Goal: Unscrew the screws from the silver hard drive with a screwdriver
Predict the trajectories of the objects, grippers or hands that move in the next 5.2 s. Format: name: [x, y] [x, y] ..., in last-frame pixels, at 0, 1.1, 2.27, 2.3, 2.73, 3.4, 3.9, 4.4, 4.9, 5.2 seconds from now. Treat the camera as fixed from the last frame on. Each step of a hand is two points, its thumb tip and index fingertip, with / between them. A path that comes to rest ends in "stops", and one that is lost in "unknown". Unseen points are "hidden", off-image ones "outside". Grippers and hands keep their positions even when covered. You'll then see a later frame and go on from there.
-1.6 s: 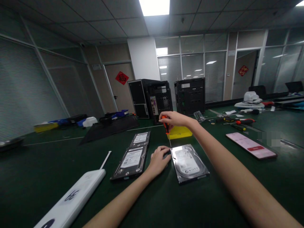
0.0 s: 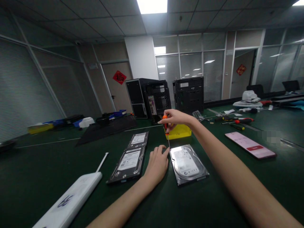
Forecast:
orange and black screwdriver: [167, 131] [169, 131] [187, 122] [185, 123] [176, 128] [176, 127] [177, 127] [177, 128] [178, 129] [192, 135]
left hand: [166, 158]/[172, 149] [167, 156]/[171, 152] [166, 158]/[171, 148] [166, 158]/[171, 148] [166, 157]/[172, 148] [166, 156]/[171, 148] [166, 157]/[169, 150] [167, 157]/[169, 152] [166, 157]/[170, 151] [169, 147]/[171, 140]
right hand: [159, 123]/[165, 120] [161, 122]/[170, 124] [174, 111]/[177, 117] [172, 115]/[177, 120] [170, 132]/[174, 131] [173, 129]/[172, 130] [171, 132]/[171, 132] [171, 133]/[171, 132] [174, 134]/[174, 134] [189, 140]/[188, 141]

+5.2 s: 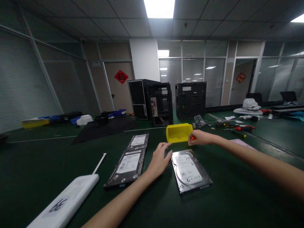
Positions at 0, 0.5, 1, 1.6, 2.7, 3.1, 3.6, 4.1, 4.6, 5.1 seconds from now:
orange and black screwdriver: [195, 139] [200, 144] [198, 145] [198, 145] [199, 149] stops
left hand: [172, 150]/[174, 143] [196, 154]/[193, 148] [193, 153]/[192, 149] stops
right hand: [192, 144]/[191, 145] [194, 148]/[192, 147] [193, 148]/[191, 147] [193, 148]/[192, 147] [196, 149]/[192, 149] stops

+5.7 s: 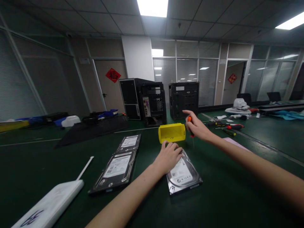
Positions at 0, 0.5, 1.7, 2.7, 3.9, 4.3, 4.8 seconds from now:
orange and black screwdriver: [191, 131] [185, 131] [183, 132] stops
right hand: [188, 123]/[183, 112] [184, 120]/[180, 110] [180, 123]/[175, 115] [181, 122]/[175, 115] [177, 125]/[176, 120] [177, 123]/[177, 122] [177, 124]/[175, 119]

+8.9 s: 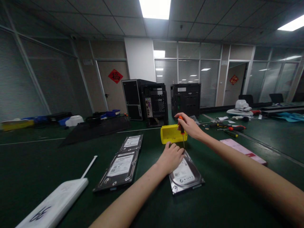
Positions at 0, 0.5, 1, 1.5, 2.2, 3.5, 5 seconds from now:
left hand: [187, 155]/[187, 150] [187, 156]/[186, 152] [187, 156]/[186, 153] [187, 155]/[186, 153] [183, 153]/[179, 149] [165, 146]/[169, 146] [166, 147]/[170, 147]
right hand: [179, 121]/[176, 118] [182, 122]/[183, 119] [181, 122]/[182, 120] [182, 122]/[183, 120] [182, 121]/[182, 120] [179, 123]/[183, 126] [179, 120]/[178, 124]

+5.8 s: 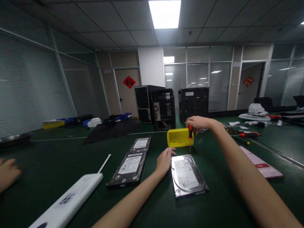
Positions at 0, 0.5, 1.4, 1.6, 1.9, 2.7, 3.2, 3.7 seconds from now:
left hand: [171, 149]/[176, 150] [171, 149]/[174, 147] [172, 149]/[175, 148] [172, 149]/[175, 148] [171, 149]/[174, 147] [178, 155]/[176, 148] stops

